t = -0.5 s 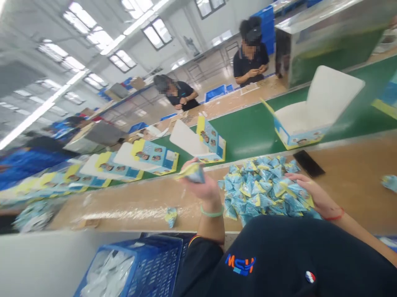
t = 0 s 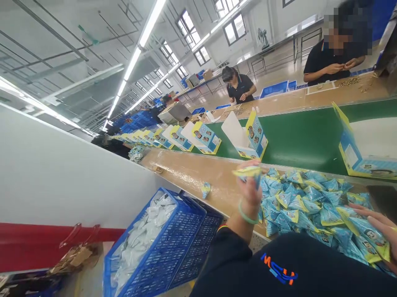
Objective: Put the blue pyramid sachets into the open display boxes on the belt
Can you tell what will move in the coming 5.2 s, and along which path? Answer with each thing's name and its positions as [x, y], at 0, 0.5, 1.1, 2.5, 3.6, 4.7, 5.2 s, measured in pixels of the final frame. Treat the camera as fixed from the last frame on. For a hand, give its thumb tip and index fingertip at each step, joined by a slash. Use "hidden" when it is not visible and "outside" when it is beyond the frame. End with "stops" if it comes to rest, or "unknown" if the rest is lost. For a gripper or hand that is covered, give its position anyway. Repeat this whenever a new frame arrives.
blue and yellow display box: [369, 148] [369, 148] [369, 148] [369, 148] [322, 145] [303, 139] [293, 140]
blue pyramid sachet: [249, 173] [265, 173] [328, 212] hidden hidden hidden hidden
left hand: [232, 172]/[244, 161] [275, 176]/[269, 166] [339, 222]/[340, 213] [294, 190]/[293, 183] [306, 182]/[316, 174] [294, 169]/[303, 167] [287, 171]/[296, 167]
right hand: [362, 212]/[351, 212] [364, 214]/[354, 216] [356, 223]/[354, 224] unknown

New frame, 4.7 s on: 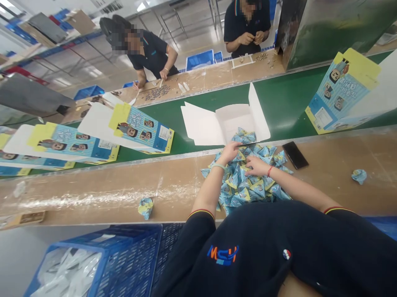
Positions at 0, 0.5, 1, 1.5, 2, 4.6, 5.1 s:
blue and yellow display box: [236, 124] [229, 126] [225, 124] [192, 127] stops
blue and yellow display box: [341, 95] [341, 95] [341, 95] [341, 95] [341, 95] [308, 102] [298, 120]
left hand: [237, 149]/[243, 145] [231, 154]/[238, 147] [227, 152]/[229, 140] [207, 188]/[199, 179] [224, 204]/[208, 194] [225, 214]/[216, 207] [228, 209]/[213, 198]
right hand: [244, 175]/[247, 172] [245, 176]/[247, 175] [246, 162]/[242, 155] [291, 170]/[289, 169] [259, 194]/[251, 178] [296, 120]/[290, 117] [276, 163]/[269, 157]

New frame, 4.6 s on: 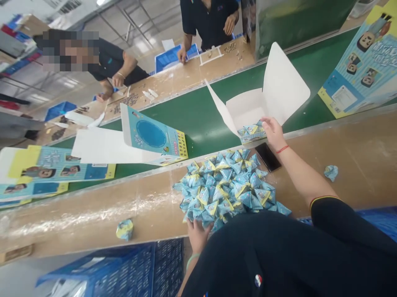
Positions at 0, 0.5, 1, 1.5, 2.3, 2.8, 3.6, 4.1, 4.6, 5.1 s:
blue and yellow display box: [251, 114] [240, 139] [240, 139] [240, 139] [240, 139] [240, 139] [240, 139] [204, 134] [203, 128] [197, 129]
blue and yellow display box: [357, 70] [357, 70] [357, 70] [357, 70] [357, 70] [357, 70] [357, 70] [357, 70] [294, 100] [296, 117]
blue pyramid sachet: hidden hidden [278, 145] [289, 212] [277, 205] [267, 194] hidden hidden hidden hidden
blue pyramid sachet: hidden hidden hidden hidden hidden hidden [252, 209] [293, 158] [300, 106] [294, 113]
left hand: [210, 222]/[201, 216] [212, 216]/[198, 207] [209, 219]/[195, 210] [201, 219]/[192, 212] [225, 219]/[203, 213] [202, 219]/[184, 220] [238, 196]/[233, 184] [222, 145]/[214, 136] [212, 148]/[208, 141] [206, 149]/[203, 144]
right hand: [262, 122]/[260, 118] [255, 164]/[249, 159] [268, 150]/[267, 146] [293, 222]/[293, 214] [280, 220]/[277, 214] [260, 207]/[258, 198] [250, 222]/[245, 206] [292, 155]/[291, 153] [308, 99]/[308, 100] [295, 141]/[292, 137]

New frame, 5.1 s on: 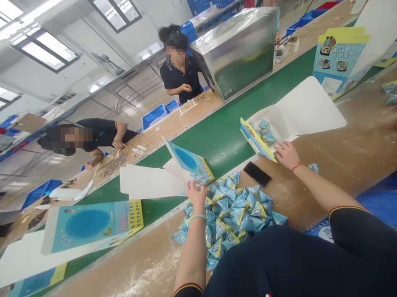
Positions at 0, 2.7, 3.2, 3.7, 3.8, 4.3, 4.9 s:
blue and yellow display box: [186, 169] [151, 182] stops
blue and yellow display box: [267, 132] [222, 143] stops
handful of blue pyramid sachets: hidden hidden hidden [354, 245] outside [372, 296] [284, 254]
blue pyramid sachet: hidden hidden hidden hidden hidden [317, 274] [150, 275]
right hand: [276, 151]/[273, 148] [312, 257]/[303, 228] [307, 251]/[296, 230] [348, 250]/[347, 236] outside/[387, 248] outside/[355, 280] [286, 279]/[276, 235]

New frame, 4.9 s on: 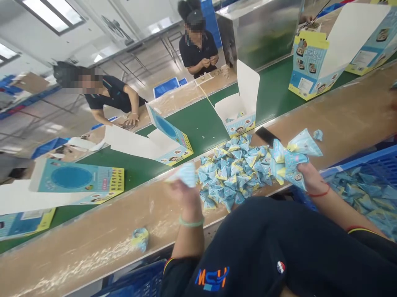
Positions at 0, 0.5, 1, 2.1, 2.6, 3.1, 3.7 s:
handful of blue pyramid sachets: [293, 158] [279, 151] [279, 141] [261, 165] [257, 164] [269, 157] [263, 163]
blue pyramid sachet: [184, 175] [199, 169] hidden hidden hidden hidden hidden
blue pyramid sachet: hidden hidden hidden [258, 148] [204, 146] [203, 153] hidden
left hand: [176, 175]/[184, 172] [197, 167]/[197, 170] unknown
right hand: [295, 164]/[285, 156] [277, 153]/[273, 144] [277, 144]/[274, 138] [261, 173]/[246, 165] [260, 168]/[248, 159] [269, 155]/[262, 147] [260, 161]/[249, 155]

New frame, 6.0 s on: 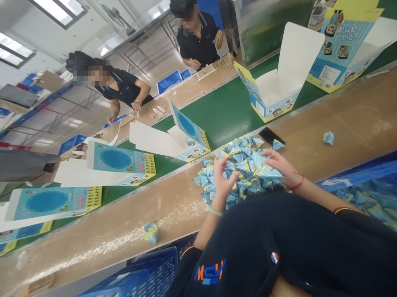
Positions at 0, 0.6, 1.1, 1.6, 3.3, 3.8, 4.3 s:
blue pyramid sachet: [230, 169] [195, 169] [212, 172] hidden hidden hidden hidden
blue pyramid sachet: hidden [270, 154] [279, 147] [285, 135] hidden hidden hidden
left hand: [239, 171]/[228, 157] [203, 173]/[202, 168] [219, 170]/[213, 165] [201, 179]/[198, 178] [230, 209]/[224, 206] unknown
right hand: [262, 160]/[261, 156] [272, 151]/[274, 151] [276, 150]/[285, 137] [273, 149]/[286, 115] [265, 139]/[264, 134] [285, 139]/[284, 135] [262, 148]/[260, 140]

